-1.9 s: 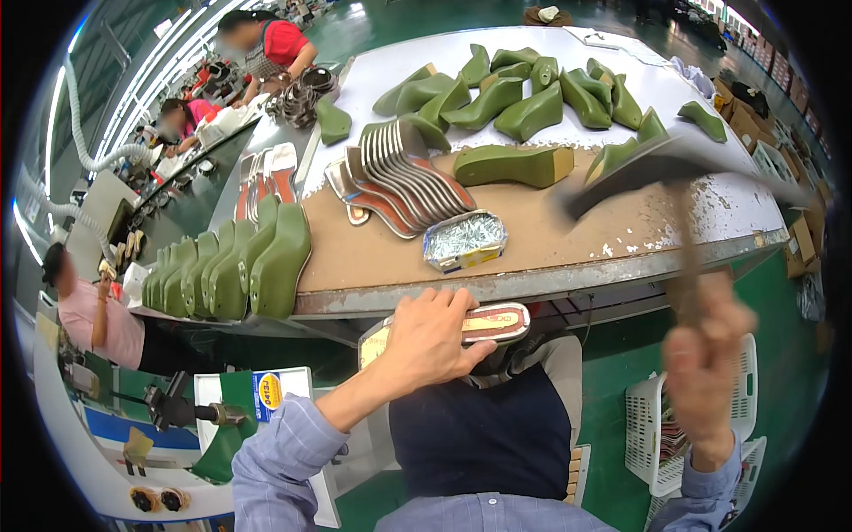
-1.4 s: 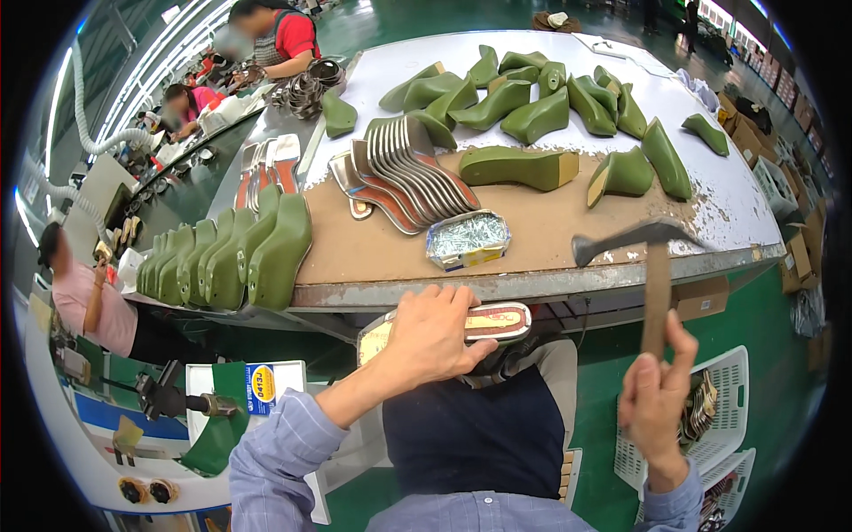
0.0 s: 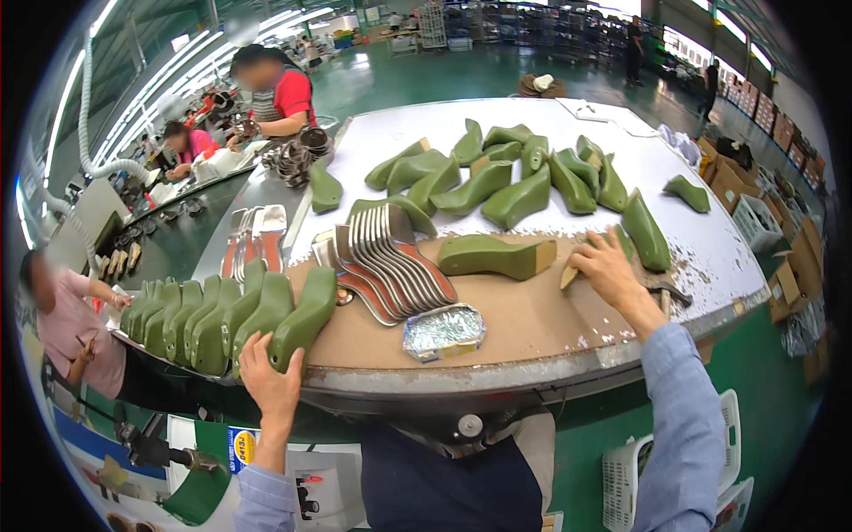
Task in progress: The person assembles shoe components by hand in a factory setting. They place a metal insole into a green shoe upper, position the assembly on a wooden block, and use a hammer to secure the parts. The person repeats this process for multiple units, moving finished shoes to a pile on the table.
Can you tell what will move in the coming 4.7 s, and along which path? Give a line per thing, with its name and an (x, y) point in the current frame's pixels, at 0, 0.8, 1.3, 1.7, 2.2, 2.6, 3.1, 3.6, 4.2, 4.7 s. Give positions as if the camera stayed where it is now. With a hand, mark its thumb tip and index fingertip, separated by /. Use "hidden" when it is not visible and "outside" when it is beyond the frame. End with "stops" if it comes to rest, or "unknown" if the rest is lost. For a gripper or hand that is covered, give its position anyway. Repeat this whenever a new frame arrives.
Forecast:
hammer with wooden handle: (666, 298) (666, 298) (666, 298) (666, 298) (666, 298) (666, 298) (666, 298) (666, 298) (671, 312) (600, 398)
green shoe last: (602, 253) (571, 274) (604, 268) (432, 359) (408, 427) (409, 425) (413, 429) (422, 430) (432, 432) (426, 435)
orange and grey insole: hidden (405, 223) (397, 240) (398, 312) (402, 407) (406, 411) (405, 415) (413, 413) (421, 417) (420, 417)
left hand: (292, 353)/(268, 335) (451, 276)/(422, 224) (399, 229)/(393, 222) (400, 327)/(461, 302) (335, 384)/(345, 364) (414, 338)/(418, 324) (434, 317)/(433, 312) (454, 404)/(453, 398) (470, 412)/(465, 406) (471, 415)/(468, 410)
right hand: (584, 265)/(576, 258) (548, 321)/(562, 284) (611, 295)/(614, 274) (498, 402)/(492, 344) (471, 432)/(461, 403) (467, 438)/(457, 412) (466, 441)/(457, 415) (464, 438)/(457, 412) (671, 341)/(676, 319) (608, 444)/(615, 408)

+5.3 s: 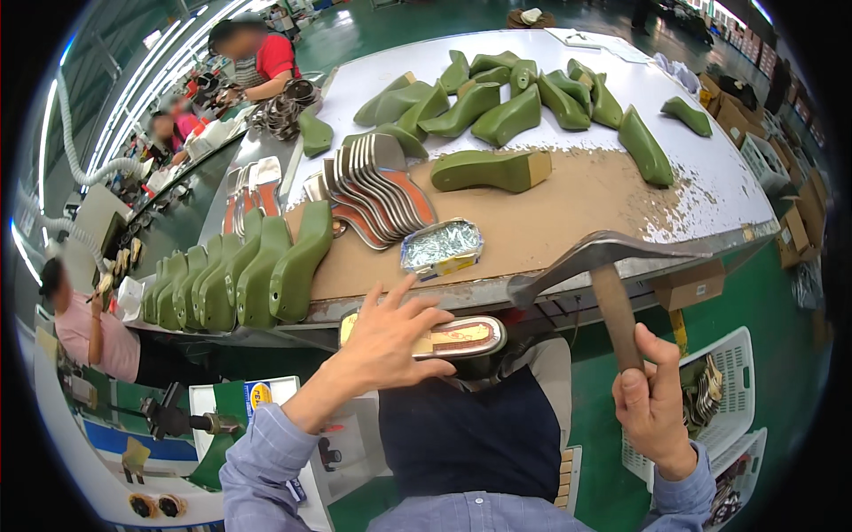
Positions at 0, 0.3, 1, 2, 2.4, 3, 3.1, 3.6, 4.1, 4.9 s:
hammer with wooden handle: (612, 295) (604, 325) (791, 224) (538, 314) (549, 311) (616, 229) (629, 239) stops
green shoe last: (433, 350) (438, 350) (434, 349) (429, 351) (430, 351) (319, 283) (322, 284) (331, 257) stops
green shoe last with tan toe: (490, 170) (490, 170) (490, 170) (490, 170) (490, 170) (490, 170) (490, 170) (490, 170) (484, 173) (603, 143)
orange and grey insole: hidden hidden hidden hidden hidden hidden hidden hidden (270, 184) (326, 245)
left hand: (451, 361)/(446, 315) (452, 364)/(453, 322) (457, 364)/(453, 325) (455, 363)/(442, 320) (461, 361)/(455, 301) (316, 325)/(293, 318) (331, 325)/(312, 325) (271, 209)/(263, 206) (274, 206)/(251, 192) (331, 288)/(324, 266)
right hand: (618, 379)/(627, 331) (606, 393)/(617, 348) (646, 366)/(661, 323) (550, 374)/(552, 337) (562, 355)/(555, 326) (616, 273)/(615, 253) (577, 264)/(578, 242) (548, 217)/(549, 191) (507, 194)/(510, 165) (521, 161)/(529, 129)

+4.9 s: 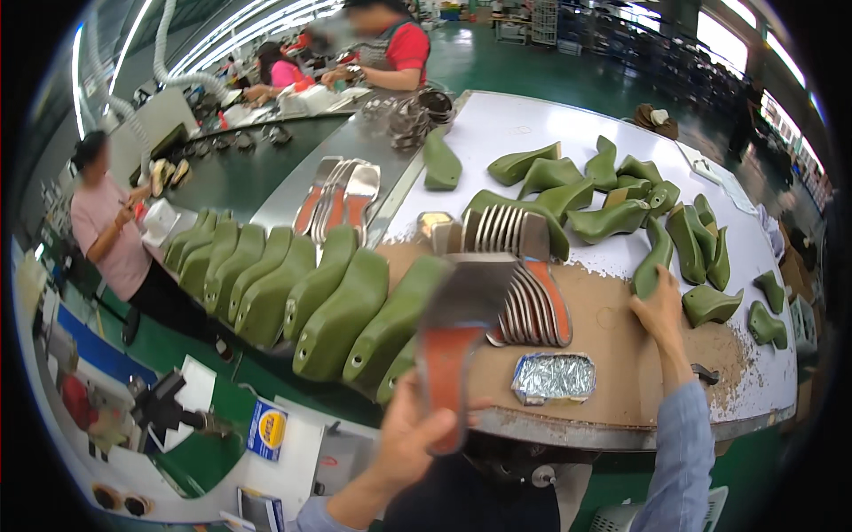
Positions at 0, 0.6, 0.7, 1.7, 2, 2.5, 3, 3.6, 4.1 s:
hammer with wooden handle: (703, 375) (703, 375) (703, 375) (703, 375) (703, 375) (703, 375) (703, 375) (685, 388) (657, 435)
green shoe last: (652, 259) (580, 466) (585, 467) (505, 475) (506, 476) (506, 474) (508, 472) (519, 475) (525, 479)
orange and grey insole: (455, 343) (631, 401) (640, 401) (516, 452) (513, 449) (515, 447) (516, 447) (520, 460) (521, 463)
left hand: (451, 406)/(437, 359) (562, 457)/(602, 433) (572, 465)/(608, 433) (554, 361)/(550, 355) (560, 354)/(557, 344) (562, 360)/(563, 353) (581, 377)/(590, 358) (566, 468)/(566, 463) (566, 470)/(563, 465)
right hand: (641, 296)/(660, 265) outside/(608, 454) outside/(607, 453) (542, 488)/(555, 467) (542, 487)/(557, 467) (543, 487)/(558, 466) (542, 489)/(554, 467) (679, 435)/(695, 414) (661, 502)/(681, 471)

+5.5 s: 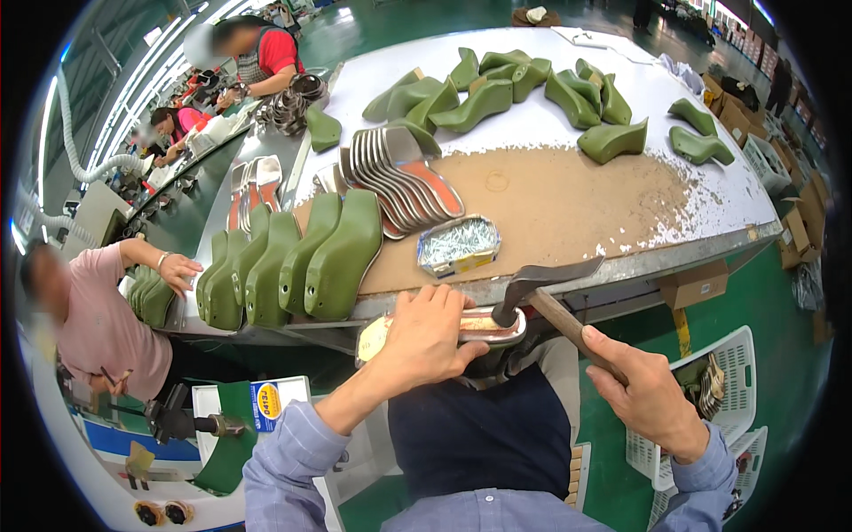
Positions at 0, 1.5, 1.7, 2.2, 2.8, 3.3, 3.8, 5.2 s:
hammer with wooden handle: (559, 314) (596, 217) (598, 214) (605, 220) (603, 216) (591, 216) (599, 222) (599, 222)
green shoe last with insole: (307, 253) (307, 253) (307, 253) (307, 253) (309, 235) (208, 279) stops
green shoe last: (343, 255) (343, 255) (343, 255) (343, 255) (345, 241) (228, 274) stops
green shoe last: (446, 343) (436, 355) (436, 355) (436, 355) (436, 355) (436, 355) (437, 342) (252, 270)
orange and grey insole: (446, 330) (429, 334) (429, 334) (429, 334) (429, 334) (429, 334) (425, 318) hidden
pair of green shoe lasts: (262, 265) (256, 259) (262, 259) (193, 289) (188, 284) stops
left hand: (479, 348)/(467, 305) (283, 293)/(252, 288) (282, 289)/(260, 287) (204, 305)/(187, 315) (343, 283)/(306, 263) (226, 296)/(202, 295) (463, 373)/(428, 343) (441, 133)/(437, 110)
right hand: (592, 384)/(588, 338) (616, 256)/(612, 233) (618, 255)/(615, 232) (626, 258)/(621, 235) (624, 258)/(619, 234) (601, 258)/(605, 230) (491, 357)/(484, 307) (584, 217)/(591, 216)

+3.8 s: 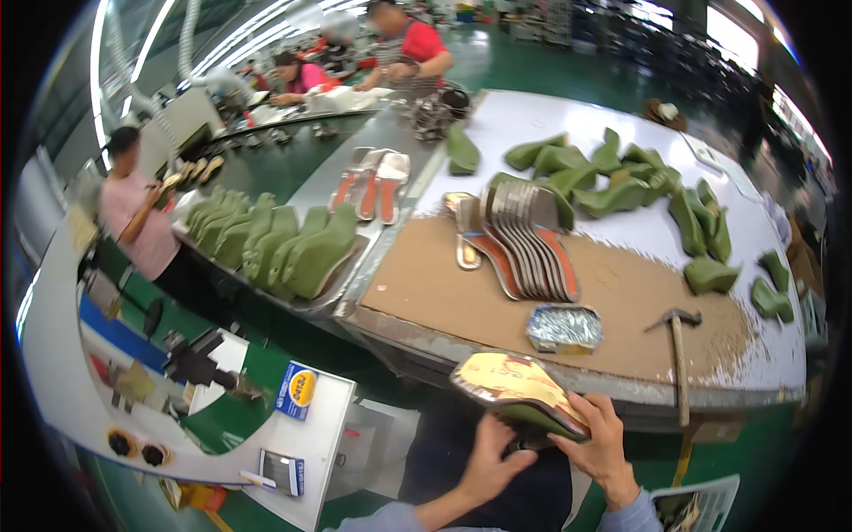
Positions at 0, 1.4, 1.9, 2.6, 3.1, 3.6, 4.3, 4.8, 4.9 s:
hammer with wooden handle: (679, 356) (679, 356) (679, 356) (679, 356) (679, 356) (679, 356) (676, 348) (669, 370) (667, 378)
green shoe last: (527, 415) (348, 262) stops
green shoe last: (610, 198) (610, 198) (633, 201) (577, 359) (517, 389) (518, 388) (526, 386) stops
orange and grey insole: hidden (703, 305) (691, 347) (557, 368) (501, 415) (499, 414) (534, 415) stops
left hand: (528, 446)/(500, 406) (580, 214)/(584, 192) (611, 225)/(599, 201) (518, 332)/(545, 338) (562, 329)/(560, 318) (567, 312)/(564, 307) (578, 416)/(578, 411) (565, 412)/(558, 407) (567, 413)/(559, 407)
right hand: (552, 438)/(571, 395) (672, 344)/(676, 344) (667, 371)/(665, 364) (572, 423)/(595, 371) (558, 428)/(555, 396) (555, 430)/(555, 395) (671, 388)/(685, 364) (664, 410)/(667, 390) (661, 418)/(665, 397)

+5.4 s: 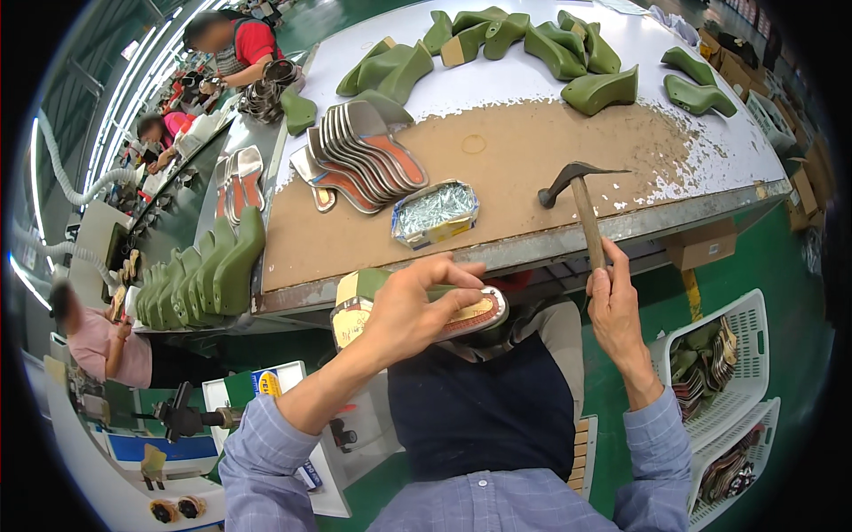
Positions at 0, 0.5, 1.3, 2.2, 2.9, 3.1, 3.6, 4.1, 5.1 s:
hammer with wooden handle: (587, 219) (587, 217) (577, 221) (636, 283) (617, 317) (610, 318) (580, 322) (556, 306) (581, 310)
green shoe last: (393, 293) (397, 295) (400, 294) (386, 288) (436, 315) (436, 314) (429, 312) stops
orange and grey insole: (419, 317) (423, 316) (423, 316) (424, 314) (434, 305) (432, 303) stops
left hand: (474, 294)/(477, 292) (475, 299)/(472, 295) (475, 303)/(474, 297) (468, 337)/(465, 278) (441, 334)/(472, 274) (445, 339)/(472, 275) (450, 336)/(480, 277) (455, 336)/(480, 274) (457, 331)/(465, 274)
right hand: (600, 270)/(602, 240) (599, 272)/(604, 240) (595, 272)/(594, 232) (627, 368)/(646, 315) (612, 394)/(632, 351) (607, 397)/(628, 355) (588, 399)/(605, 354) (588, 385)/(602, 342) (576, 389)/(595, 348)

